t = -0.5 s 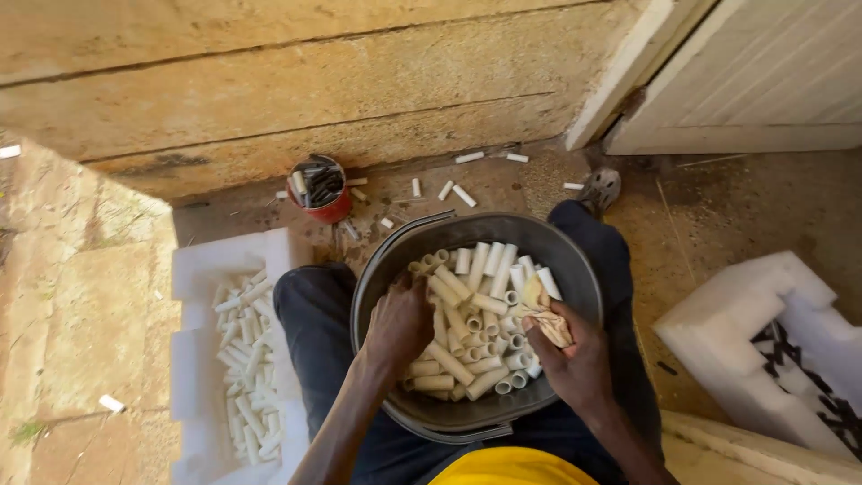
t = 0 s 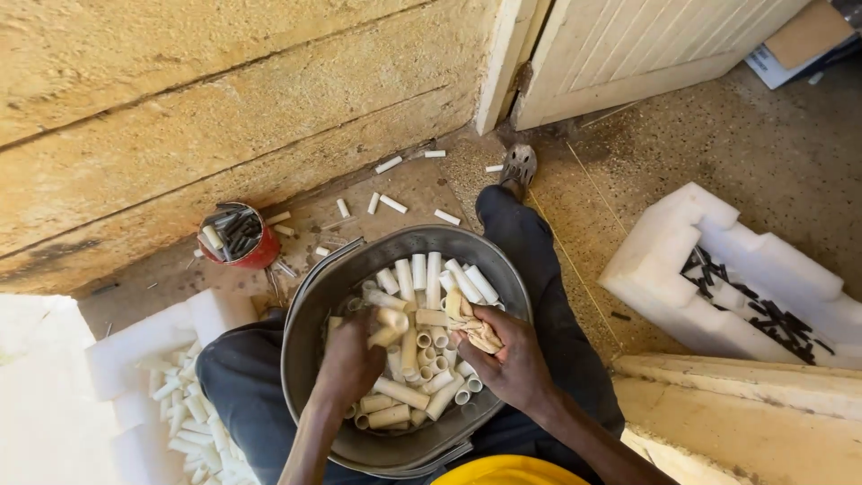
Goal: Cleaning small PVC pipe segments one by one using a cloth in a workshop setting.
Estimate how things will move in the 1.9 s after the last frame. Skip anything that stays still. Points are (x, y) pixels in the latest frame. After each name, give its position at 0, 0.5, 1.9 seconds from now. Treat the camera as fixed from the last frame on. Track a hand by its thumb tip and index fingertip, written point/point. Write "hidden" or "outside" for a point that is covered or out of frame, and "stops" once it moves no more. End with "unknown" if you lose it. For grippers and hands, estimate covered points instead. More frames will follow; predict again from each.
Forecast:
crumpled beige cloth: (473, 327) (470, 330) (397, 317)
short off-white PVC pipe segment: (388, 327) (366, 336) (371, 337)
left hand: (371, 348)/(385, 314) (355, 361)/(370, 310) (340, 309)/(361, 285)
right hand: (453, 336)/(458, 331) (450, 338)/(454, 332) (391, 285)/(371, 297)

